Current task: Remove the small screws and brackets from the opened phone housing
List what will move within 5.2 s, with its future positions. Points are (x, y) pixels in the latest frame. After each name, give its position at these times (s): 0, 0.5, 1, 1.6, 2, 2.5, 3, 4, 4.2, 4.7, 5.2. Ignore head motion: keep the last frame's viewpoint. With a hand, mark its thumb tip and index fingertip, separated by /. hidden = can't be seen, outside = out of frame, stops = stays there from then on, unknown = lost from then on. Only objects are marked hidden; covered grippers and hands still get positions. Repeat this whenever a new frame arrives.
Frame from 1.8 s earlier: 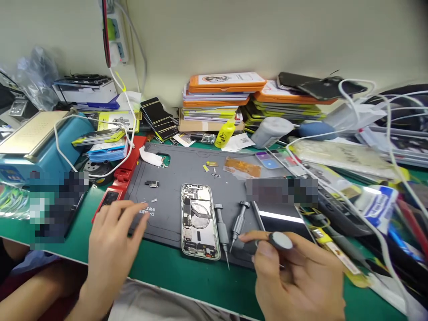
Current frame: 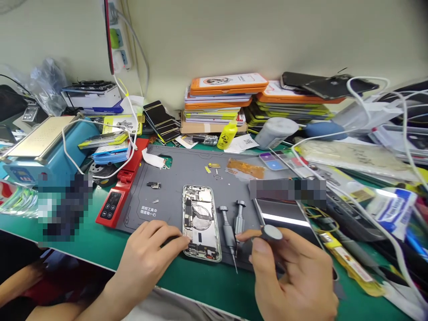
grey precision screwdriver with round cap: (267, 235) (268, 232) (271, 232) (212, 245) (167, 234) (197, 237) (230, 250) (226, 250) (230, 250) (165, 227) (207, 234)
left hand: (180, 240)/(188, 241) (183, 246)/(190, 241) (181, 244)/(188, 240) (125, 222)/(122, 255) (125, 219)/(124, 252) (133, 223)/(136, 248) (185, 261)/(192, 258) (180, 262)/(192, 259) (170, 252)/(184, 253) (142, 223)/(151, 215) (143, 223)/(149, 216)
right hand: (251, 238)/(261, 230) (250, 237)/(262, 228) (249, 236)/(264, 229) (205, 241)/(223, 230) (166, 233)/(159, 216) (196, 236)/(203, 216) (222, 246)/(247, 218) (219, 248)/(239, 222) (223, 248)/(242, 227) (166, 233)/(161, 233) (198, 232)/(221, 218)

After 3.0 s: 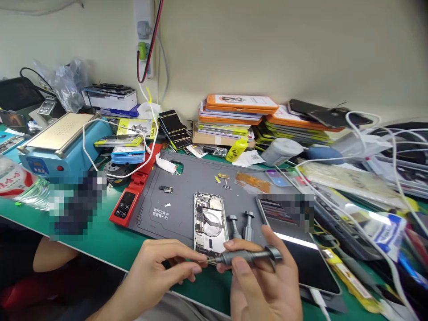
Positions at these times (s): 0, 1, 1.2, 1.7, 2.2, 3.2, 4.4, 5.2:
grey precision screwdriver with round cap: (246, 257) (241, 256) (247, 257) (183, 229) (229, 238) hidden hidden hidden
grey precision screwdriver with smooth grip: (235, 229) (235, 229) (235, 229) (235, 229) (235, 229) (233, 239) (199, 219) (237, 242)
left hand: (201, 264)/(209, 261) (195, 265)/(208, 263) (185, 254)/(199, 256) (157, 223)/(164, 216) (157, 223)/(162, 217) (158, 222)/(162, 216) (155, 225)/(161, 222) (203, 264)/(216, 261)
right hand: (238, 251)/(262, 227) (235, 253)/(254, 230) (240, 254)/(257, 235) (184, 234)/(180, 234) (219, 236)/(244, 223) (229, 219)/(237, 232) (204, 223)/(201, 206) (237, 238)/(244, 211)

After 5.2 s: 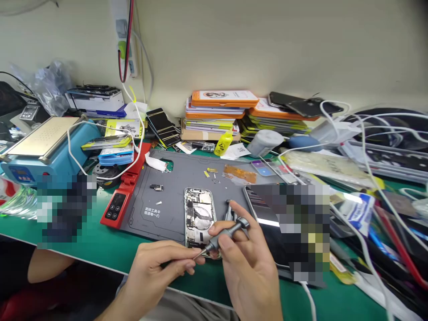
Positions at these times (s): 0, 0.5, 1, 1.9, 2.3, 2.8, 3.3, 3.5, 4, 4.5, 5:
grey precision screwdriver with smooth grip: (225, 235) (224, 233) (221, 234) (259, 238) (226, 235) (218, 234) (210, 234) stops
left hand: (192, 259)/(204, 255) (191, 258)/(206, 262) (193, 260)/(208, 263) (180, 242)/(189, 236) (182, 245)/(193, 239) stops
right hand: (222, 231)/(230, 204) (224, 227)/(229, 203) (219, 229)/(224, 204) (246, 234)/(279, 217) (212, 238)/(217, 228) (208, 237)/(210, 226) (218, 245)/(221, 227) (219, 245)/(223, 230) (224, 241)/(223, 227) (226, 241)/(225, 228) (223, 243)/(223, 229)

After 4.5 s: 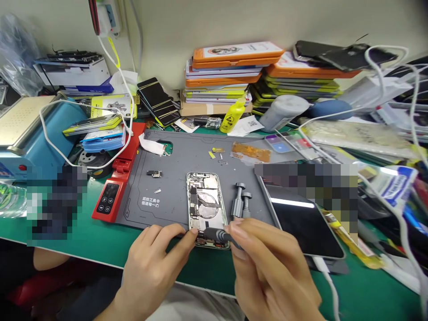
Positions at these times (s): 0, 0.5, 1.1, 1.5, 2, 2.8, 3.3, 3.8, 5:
grey precision screwdriver with smooth grip: (220, 235) (219, 235) (218, 235) (218, 235) (223, 236) (224, 238) (221, 237) (221, 235) (231, 236)
thin black tool: (181, 235) (180, 235) (179, 236) (129, 211) hidden hidden hidden hidden hidden
left hand: (182, 239)/(196, 231) (182, 238)/(196, 230) (184, 239)/(195, 231) (147, 210)/(152, 206) (141, 190)/(143, 192) (142, 189)/(143, 198) (187, 236)/(187, 241) (189, 240)/(195, 231) (178, 244)/(182, 249)
right hand: (235, 235)/(240, 228) (231, 235)/(236, 228) (228, 237)/(225, 227) (226, 234)/(235, 229) (231, 239)/(239, 227) (228, 236)/(239, 227) (222, 236)/(244, 232) (222, 236)/(243, 230) (233, 237)/(285, 209)

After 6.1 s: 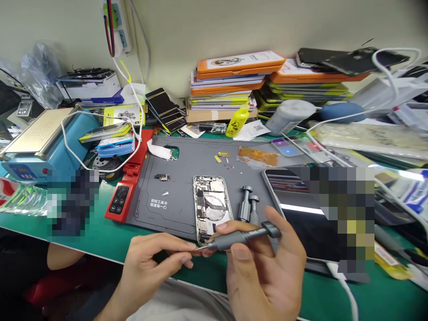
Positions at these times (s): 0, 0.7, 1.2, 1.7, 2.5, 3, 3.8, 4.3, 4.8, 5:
grey precision screwdriver with smooth grip: (239, 238) (238, 239) (235, 240) (229, 235) (219, 229) (213, 227) (212, 232) (220, 234) stops
small silver bracket: (165, 193) (165, 193) (165, 193) (165, 193) (165, 193) (165, 193) (165, 193) (165, 195) (174, 203) (178, 206)
left hand: (191, 253)/(196, 252) (191, 258)/(198, 261) (191, 259)/(197, 260) (188, 245)/(197, 255) (197, 252)/(201, 263) (197, 254)/(201, 266) (200, 255)/(203, 268) (161, 195)/(161, 197) stops

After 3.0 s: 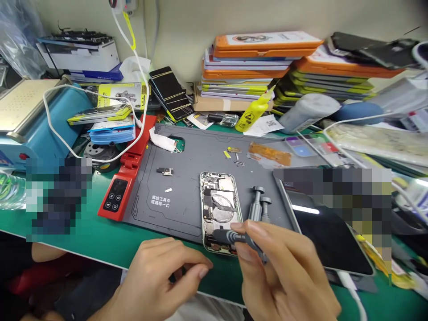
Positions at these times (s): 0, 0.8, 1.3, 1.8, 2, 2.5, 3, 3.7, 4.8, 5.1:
grey precision screwdriver with smooth grip: (231, 237) (228, 242) (241, 247) (245, 247) (243, 246) (245, 244) (274, 242) (282, 237) (197, 216) (254, 222)
small silver bracket: (168, 190) (168, 190) (168, 192) (179, 202) (184, 207) (197, 219) (215, 220) (215, 217) hidden hidden
left hand: (204, 262)/(207, 274) (208, 264)/(209, 276) (163, 193)/(162, 194) (164, 190)/(164, 190) (165, 190)/(164, 193) (190, 221)/(193, 223) (211, 228)/(213, 227) (209, 226)/(214, 223) (172, 242)/(167, 275) (199, 241)/(201, 223)
right hand: (239, 239)/(257, 232) (231, 241)/(242, 234) (239, 244)/(260, 240) (242, 246)/(272, 241) (243, 246)/(268, 239) (230, 243)/(275, 231) (253, 243)/(302, 222) (262, 240)/(292, 223) (200, 222)/(193, 214) (261, 226)/(267, 194)

